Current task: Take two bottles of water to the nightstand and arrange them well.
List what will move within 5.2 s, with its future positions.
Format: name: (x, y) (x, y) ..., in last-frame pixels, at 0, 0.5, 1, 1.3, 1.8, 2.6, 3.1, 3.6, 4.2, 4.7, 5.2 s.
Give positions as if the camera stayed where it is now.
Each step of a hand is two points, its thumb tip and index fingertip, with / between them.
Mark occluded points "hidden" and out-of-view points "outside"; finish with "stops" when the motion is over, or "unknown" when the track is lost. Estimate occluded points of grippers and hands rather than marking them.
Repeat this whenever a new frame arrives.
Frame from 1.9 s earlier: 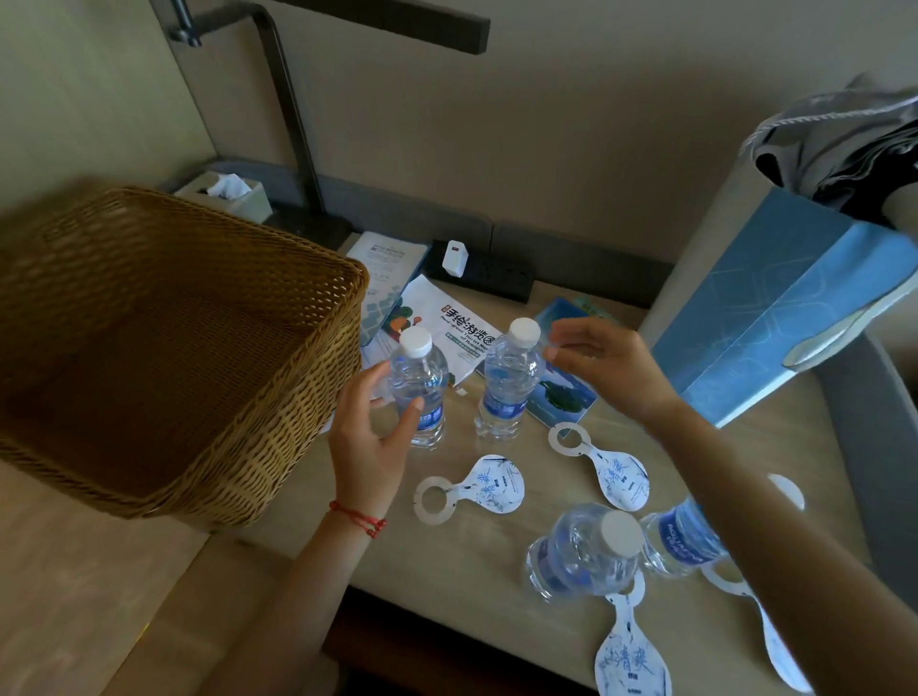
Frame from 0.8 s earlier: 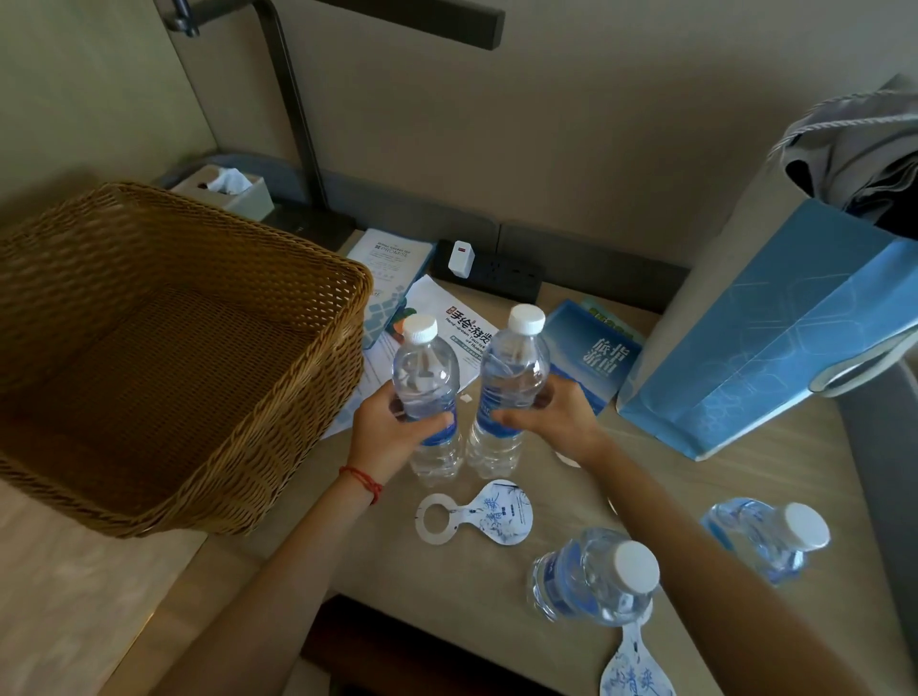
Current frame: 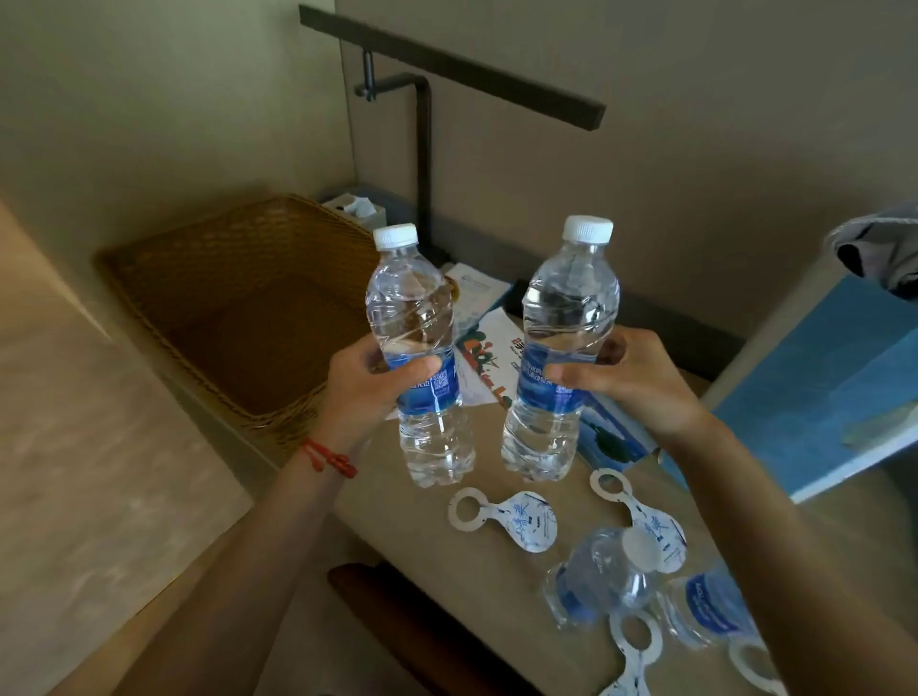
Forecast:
clear water bottle with blue label: (419, 359) (127, 432) outside outside hidden hidden hidden hidden hidden hidden hidden
clear water bottle with blue label: (561, 353) (294, 418) outside outside outside hidden hidden hidden hidden hidden hidden
left hand: (437, 363)/(430, 339) (154, 428)/(156, 400) outside outside unknown
right hand: (546, 370)/(549, 344) (299, 437)/(303, 394) outside outside outside unknown

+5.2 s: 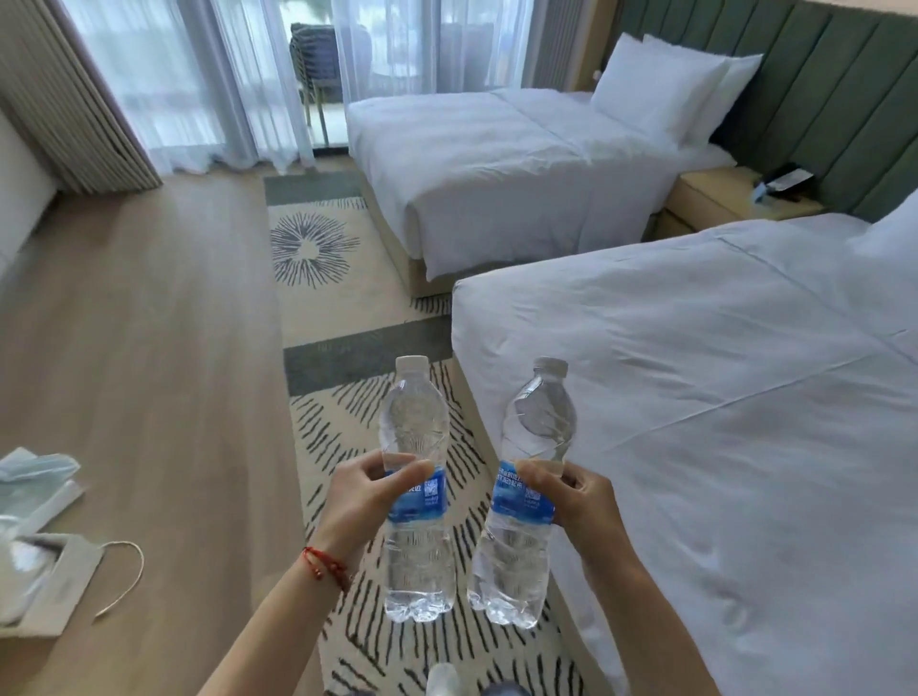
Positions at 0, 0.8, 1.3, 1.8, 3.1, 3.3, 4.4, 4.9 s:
clear water bottle with blue label: (416, 491) (331, 224) (350, 172) (376, 122) (532, 99) (557, 94) (698, 90) (735, 86)
clear water bottle with blue label: (525, 494) (397, 241) (404, 177) (419, 131) (556, 123) (582, 121) (723, 107) (762, 105)
left hand: (433, 470)/(426, 463) (342, 218)/(345, 228) (359, 171)/(357, 175) (383, 119)/(383, 131) (543, 103)/(540, 108) (568, 97)/(565, 103) (705, 94)/(701, 101) (740, 88)/(737, 98)
right hand: (509, 472)/(514, 468) (389, 227)/(394, 239) (401, 166)/(401, 176) (417, 120)/(416, 133) (563, 115)/(565, 123) (588, 113)/(589, 121) (724, 107)/(725, 105) (761, 104)/(764, 104)

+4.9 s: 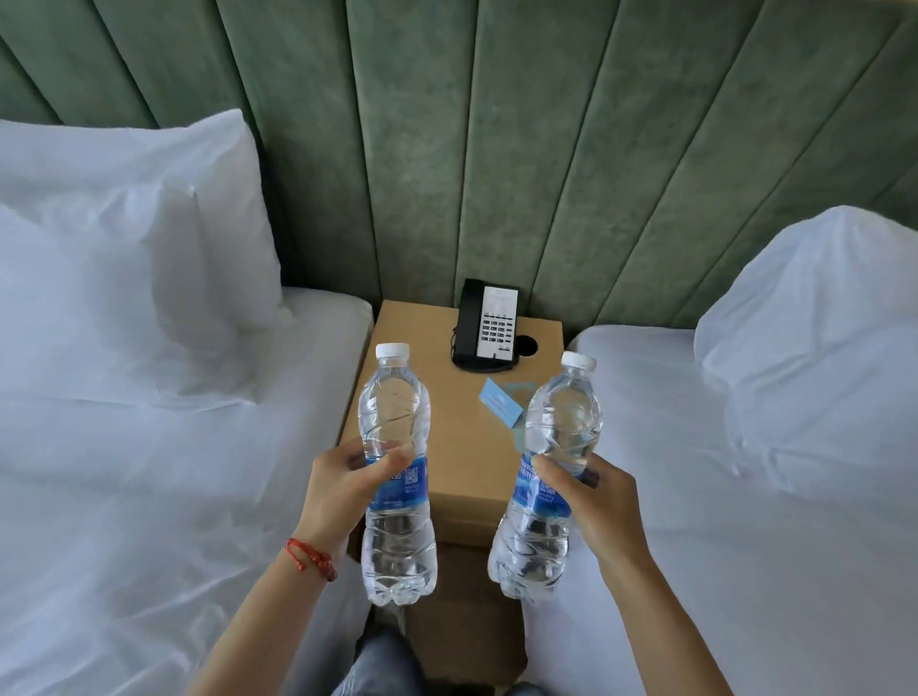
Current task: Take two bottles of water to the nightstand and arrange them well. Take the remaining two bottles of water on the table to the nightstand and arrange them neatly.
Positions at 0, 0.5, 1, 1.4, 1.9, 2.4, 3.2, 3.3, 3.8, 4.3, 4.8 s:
clear water bottle with blue label: (396, 476) (372, 350) (376, 349) (385, 350) (396, 352) (400, 353) (402, 370) stops
clear water bottle with blue label: (546, 478) (479, 360) (459, 362) (466, 367) (461, 364) (455, 366) stops
left hand: (413, 453)/(411, 449) (380, 330)/(376, 323) (384, 338)/(378, 326) (395, 338)/(388, 328) (407, 340)/(402, 331) (411, 347)/(402, 338) (413, 375)/(400, 351) (412, 370)/(399, 349) (388, 376)/(377, 369) (384, 432)/(358, 417) (348, 532)/(302, 527)
right hand: (534, 463)/(540, 458) (451, 337)/(460, 329) (434, 353)/(445, 336) (442, 358)/(459, 343) (439, 359)/(456, 342) (435, 365)/(451, 339) (433, 373)/(450, 348) (433, 372)/(450, 350) (436, 375)/(454, 370) (426, 407)/(425, 384) (393, 463)/(375, 436)

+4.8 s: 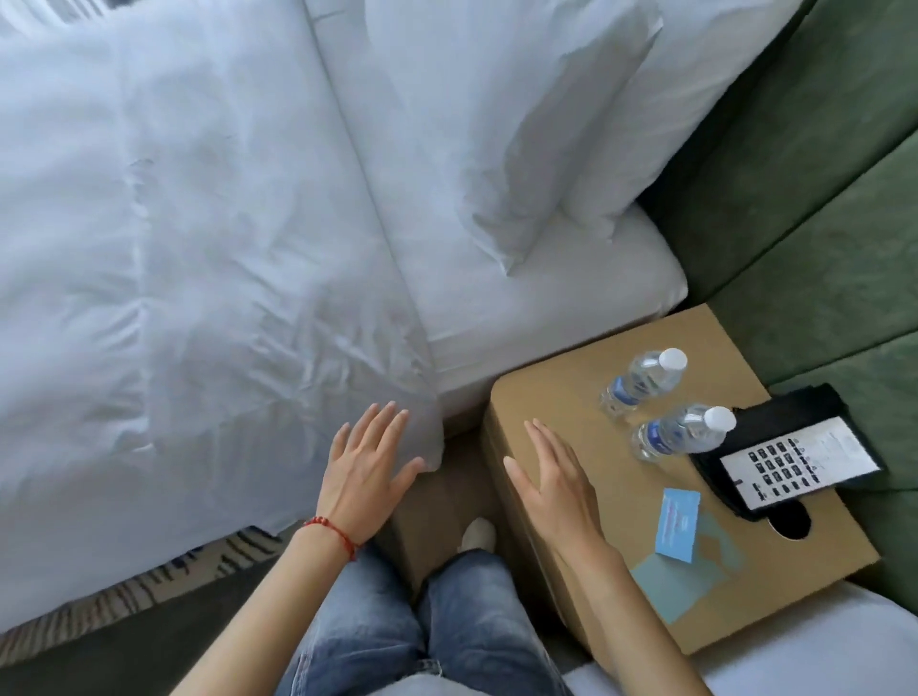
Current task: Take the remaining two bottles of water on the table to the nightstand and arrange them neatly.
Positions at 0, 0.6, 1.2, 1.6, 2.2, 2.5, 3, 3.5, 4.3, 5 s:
left hand: (419, 454)/(405, 407) outside/(32, 583) outside outside outside outside outside outside unknown
right hand: (508, 456)/(526, 416) (176, 528)/(198, 466) outside outside outside outside outside outside unknown

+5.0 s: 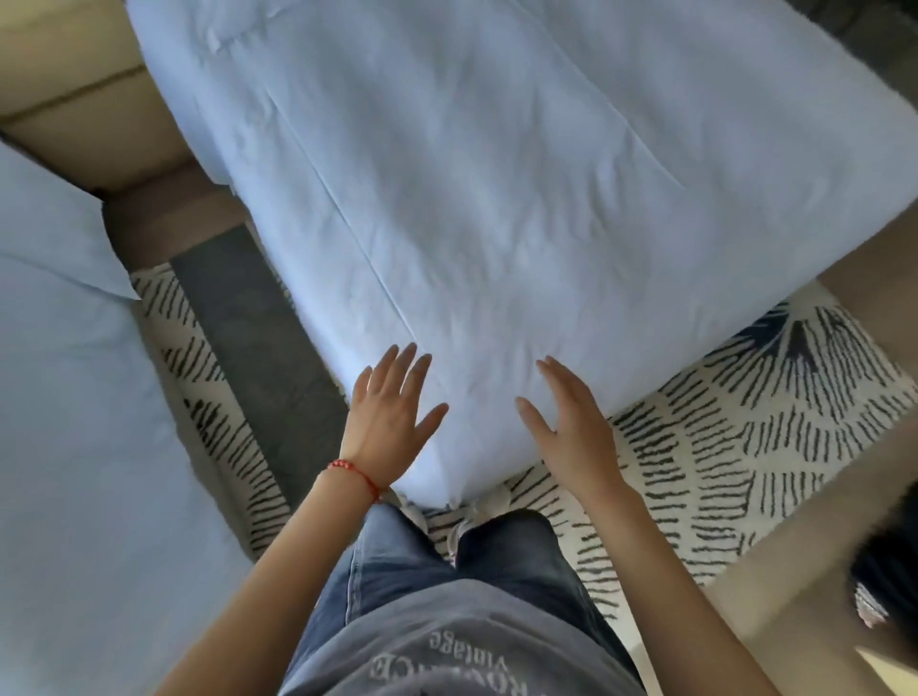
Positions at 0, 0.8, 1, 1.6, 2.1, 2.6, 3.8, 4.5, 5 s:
left hand: (443, 402)/(423, 354) (435, 495)/(418, 437) (486, 491)/(471, 432) (736, 423)/(717, 369) (890, 283)/(877, 240) outside outside outside outside
right hand: (519, 398)/(537, 355) (538, 496)/(567, 449) (582, 498)/(611, 451) (859, 459)/(879, 418) outside outside outside outside outside

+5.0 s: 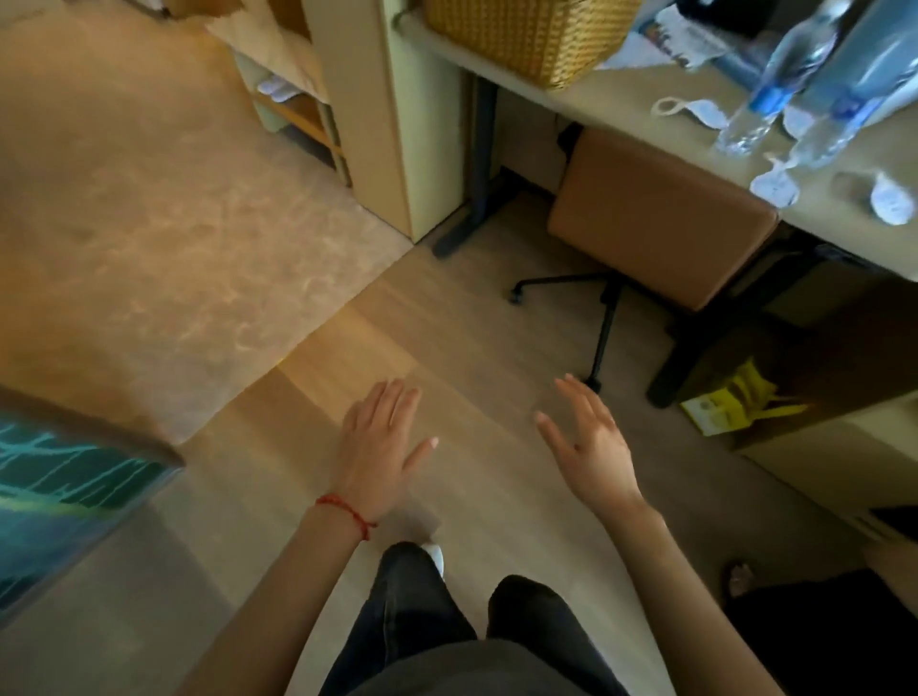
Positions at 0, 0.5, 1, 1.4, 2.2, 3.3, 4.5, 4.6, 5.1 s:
clear water bottle with blue label: (779, 80) (779, 80) (779, 80) (779, 80) (779, 76) (806, 34) (487, 218) (462, 238) (385, 331)
clear water bottle with blue label: (846, 115) (846, 115) (846, 115) (846, 115) (860, 111) (849, 67) (510, 176) (479, 186) (351, 235)
left hand: (433, 433)/(412, 385) (552, 297)/(546, 260) (674, 194)/(670, 163) (715, 134)/(712, 105) (788, 101)/(768, 80) (808, 30)/(788, 19) (456, 184)/(438, 197) (433, 206)/(415, 220) (341, 323)/(324, 361)
right hand: (537, 413)/(558, 374) (644, 300)/(672, 279) (761, 198)/(785, 186) (805, 142)/(830, 132) (842, 102)/(869, 97) (872, 27)/(877, 11) (497, 147)/(492, 127) (464, 161)/(461, 141) (340, 227)/(307, 228)

